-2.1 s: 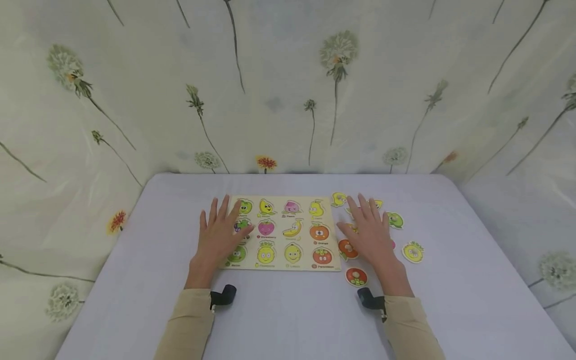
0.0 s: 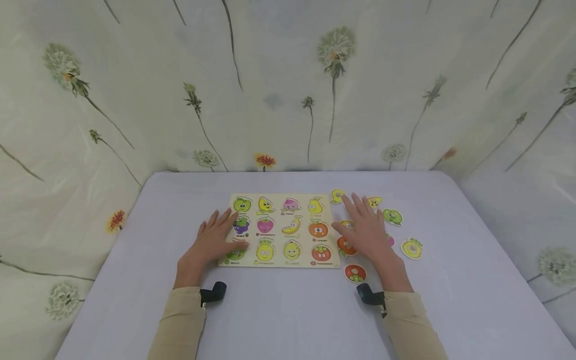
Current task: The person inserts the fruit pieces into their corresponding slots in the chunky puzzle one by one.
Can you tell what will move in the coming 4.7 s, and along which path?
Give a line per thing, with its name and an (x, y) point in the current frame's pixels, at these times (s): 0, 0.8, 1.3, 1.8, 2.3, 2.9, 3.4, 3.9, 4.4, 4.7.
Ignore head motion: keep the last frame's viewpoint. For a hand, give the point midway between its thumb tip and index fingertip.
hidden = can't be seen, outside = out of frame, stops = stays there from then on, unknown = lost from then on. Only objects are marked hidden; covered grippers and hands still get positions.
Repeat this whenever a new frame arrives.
left hand: (256, 225) (251, 235) (249, 237) (245, 239) stops
right hand: (346, 209) (346, 211) (347, 210) (347, 206) (346, 203) (345, 198) (343, 195) stops

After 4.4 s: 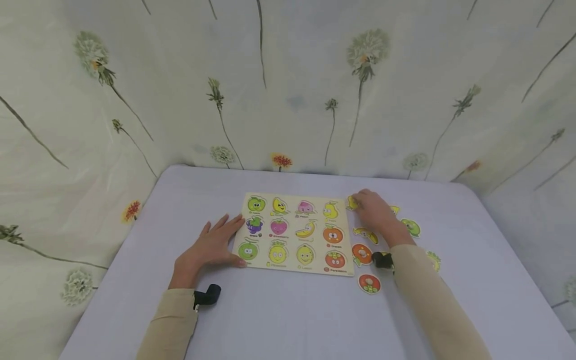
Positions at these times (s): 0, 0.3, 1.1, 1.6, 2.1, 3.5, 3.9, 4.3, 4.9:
yellow pear puzzle piece: (353, 203) (352, 203) (351, 205) (352, 203) (350, 205) (336, 207) (332, 209) stops
right hand: (363, 200) (362, 199) (358, 200) (362, 201) (360, 200) (350, 207) (345, 208) (342, 208) (338, 209)

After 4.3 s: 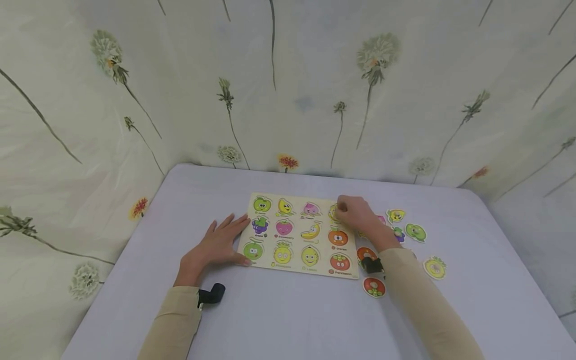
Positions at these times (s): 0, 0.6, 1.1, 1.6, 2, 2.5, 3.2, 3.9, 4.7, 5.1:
right hand: (348, 211) (344, 211) (343, 211) (345, 212) (345, 211) (346, 209) (356, 214) (364, 221) (374, 229) (376, 234)

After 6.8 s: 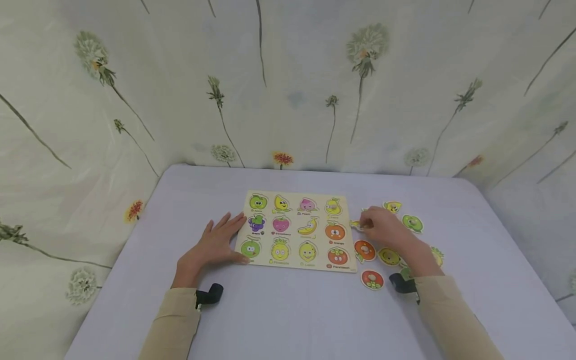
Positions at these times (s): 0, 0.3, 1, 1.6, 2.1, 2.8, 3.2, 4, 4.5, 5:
yellow banana puzzle piece: (359, 226) (355, 226) (347, 228) (337, 233) (328, 234) (316, 231) (310, 232) (307, 231) stops
right hand: (369, 227) (364, 228) (356, 229) (345, 230) (337, 230) (328, 228) (324, 228) (320, 228) stops

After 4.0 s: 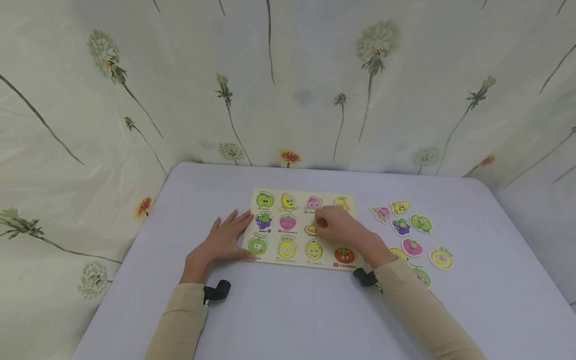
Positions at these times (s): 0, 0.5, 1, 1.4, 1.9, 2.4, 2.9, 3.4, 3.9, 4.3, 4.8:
right hand: (326, 227) (325, 227) (323, 228) (323, 227) (326, 226) (327, 225) (341, 219) (356, 208) (369, 205) (379, 206) (386, 208)

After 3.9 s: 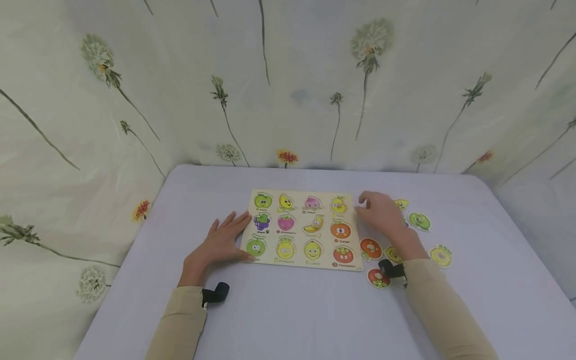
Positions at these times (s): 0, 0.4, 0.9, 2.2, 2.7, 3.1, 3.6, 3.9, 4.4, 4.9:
pink peach puzzle piece: (379, 211) (379, 211) (379, 211) (373, 211) (371, 210) (368, 211) (361, 210) (357, 207) (346, 205) (335, 203)
right hand: (367, 204) (377, 204) (384, 207) (385, 210) (381, 207) (377, 206) (371, 204) (366, 201) (354, 202) (342, 201)

